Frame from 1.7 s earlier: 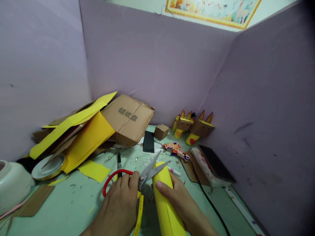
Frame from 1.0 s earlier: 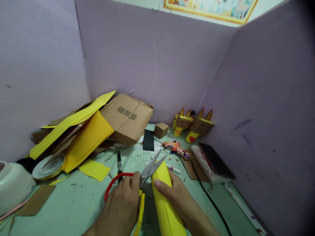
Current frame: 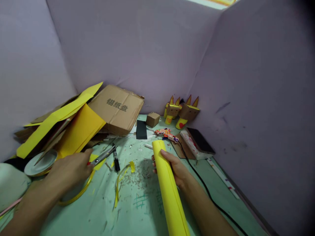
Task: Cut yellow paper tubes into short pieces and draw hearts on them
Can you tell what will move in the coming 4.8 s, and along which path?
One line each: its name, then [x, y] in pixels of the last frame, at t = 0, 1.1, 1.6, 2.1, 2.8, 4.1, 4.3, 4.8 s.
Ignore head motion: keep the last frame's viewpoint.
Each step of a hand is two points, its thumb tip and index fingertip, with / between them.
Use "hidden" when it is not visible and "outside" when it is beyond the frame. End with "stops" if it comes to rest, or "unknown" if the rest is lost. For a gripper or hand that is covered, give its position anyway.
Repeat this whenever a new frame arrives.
scissors with red and yellow handles: [94, 163] [94, 165] [95, 163] [86, 146] [135, 154] [115, 151] [113, 151] [112, 150]
long yellow paper tube: [170, 189] [174, 187] [172, 180] [171, 179] [161, 198] [150, 169] stops
right hand: [159, 151]/[155, 156] [162, 157]/[157, 151] [162, 157]/[158, 155] [163, 155]/[158, 156] [142, 197]/[139, 182] [154, 184]/[154, 174] [154, 178]/[155, 170] [155, 149]/[155, 149]

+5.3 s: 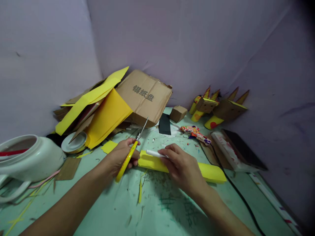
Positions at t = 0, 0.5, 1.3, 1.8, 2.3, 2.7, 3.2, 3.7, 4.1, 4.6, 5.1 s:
white marker with pink band: [160, 155] [152, 157] [160, 159] stops
right hand: [163, 158]/[157, 155] [156, 159]/[151, 156] [168, 161]/[162, 156] [175, 162]/[171, 163] [170, 162]/[169, 161] [170, 162]/[168, 161] [167, 163]/[164, 159] stops

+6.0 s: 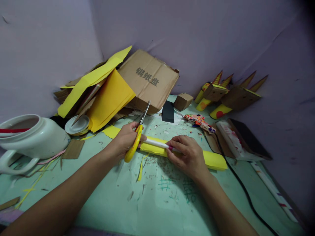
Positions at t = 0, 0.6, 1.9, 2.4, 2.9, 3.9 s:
scissors with red and yellow handles: [141, 125] [141, 124] [135, 120] [136, 120] [136, 119] [163, 179]
long yellow paper tube: [181, 153] [182, 152] [173, 146] [173, 146] [173, 146] [177, 148]
white marker with pink band: [161, 144] [173, 144] [210, 154] stops
left hand: [147, 138]/[144, 129] [148, 134]/[144, 128] [143, 132]/[136, 123] [143, 133]/[136, 123] [141, 132]/[135, 123] [146, 171]/[150, 160]
right hand: [168, 148]/[166, 146] [182, 148]/[178, 147] [220, 158]/[214, 156] stops

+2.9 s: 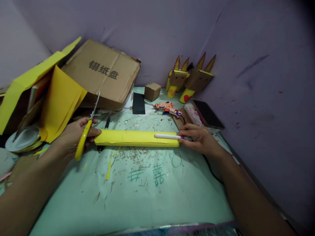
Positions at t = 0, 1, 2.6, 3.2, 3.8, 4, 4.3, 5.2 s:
scissors with red and yellow handles: [91, 119] [128, 172] stops
black pen: [106, 127] [106, 127] [88, 171] [147, 126] [147, 126] [147, 126] [133, 139] [94, 136]
left hand: [104, 132]/[97, 124] [106, 170]/[115, 157] [100, 147]/[104, 150] [153, 137]/[152, 134] [152, 138]/[151, 137] [152, 138]/[151, 135] [135, 135]/[146, 129] [121, 128]/[121, 122]

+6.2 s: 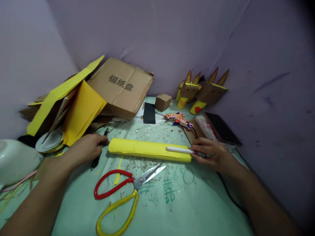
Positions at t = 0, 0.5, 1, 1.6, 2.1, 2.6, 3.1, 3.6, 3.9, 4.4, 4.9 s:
white marker with pink band: [185, 151] [184, 151] [184, 151] [185, 151] [167, 137] [130, 144] stops
black pen: [100, 149] [94, 164] stops
left hand: [99, 146]/[108, 144] [109, 137]/[109, 138] [114, 142]/[116, 138] [114, 144]/[117, 138] [109, 148]/[116, 138] [108, 141]/[114, 135] [109, 141]/[115, 137] [111, 143]/[116, 138] [109, 142]/[115, 139] [113, 143]/[115, 142] [113, 142]/[115, 142]
right hand: [192, 153]/[188, 152] [193, 153]/[187, 152] [192, 153]/[187, 152] [193, 154]/[188, 152] [174, 141]/[171, 141] [135, 146]/[133, 147] stops

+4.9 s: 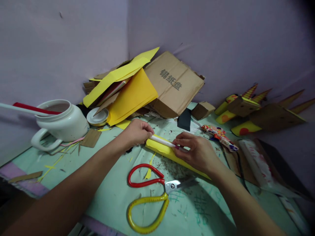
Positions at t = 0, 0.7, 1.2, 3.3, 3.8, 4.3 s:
scissors with red and yellow handles: [168, 187] [168, 187] [168, 187] [174, 149] hidden hidden
long yellow paper tube: [185, 159] [185, 159] [184, 159] [230, 169] [221, 166] [220, 169]
white marker with pink band: [167, 143] [167, 143] [167, 144] [189, 136] stops
left hand: [151, 135]/[154, 136] [152, 135]/[153, 137] [151, 136]/[153, 137] [172, 158]/[178, 148] unknown
right hand: [175, 148]/[171, 148] [175, 148]/[170, 148] [174, 148]/[170, 148] [258, 167]/[227, 153] [241, 170]/[221, 163] [232, 174]/[216, 168]

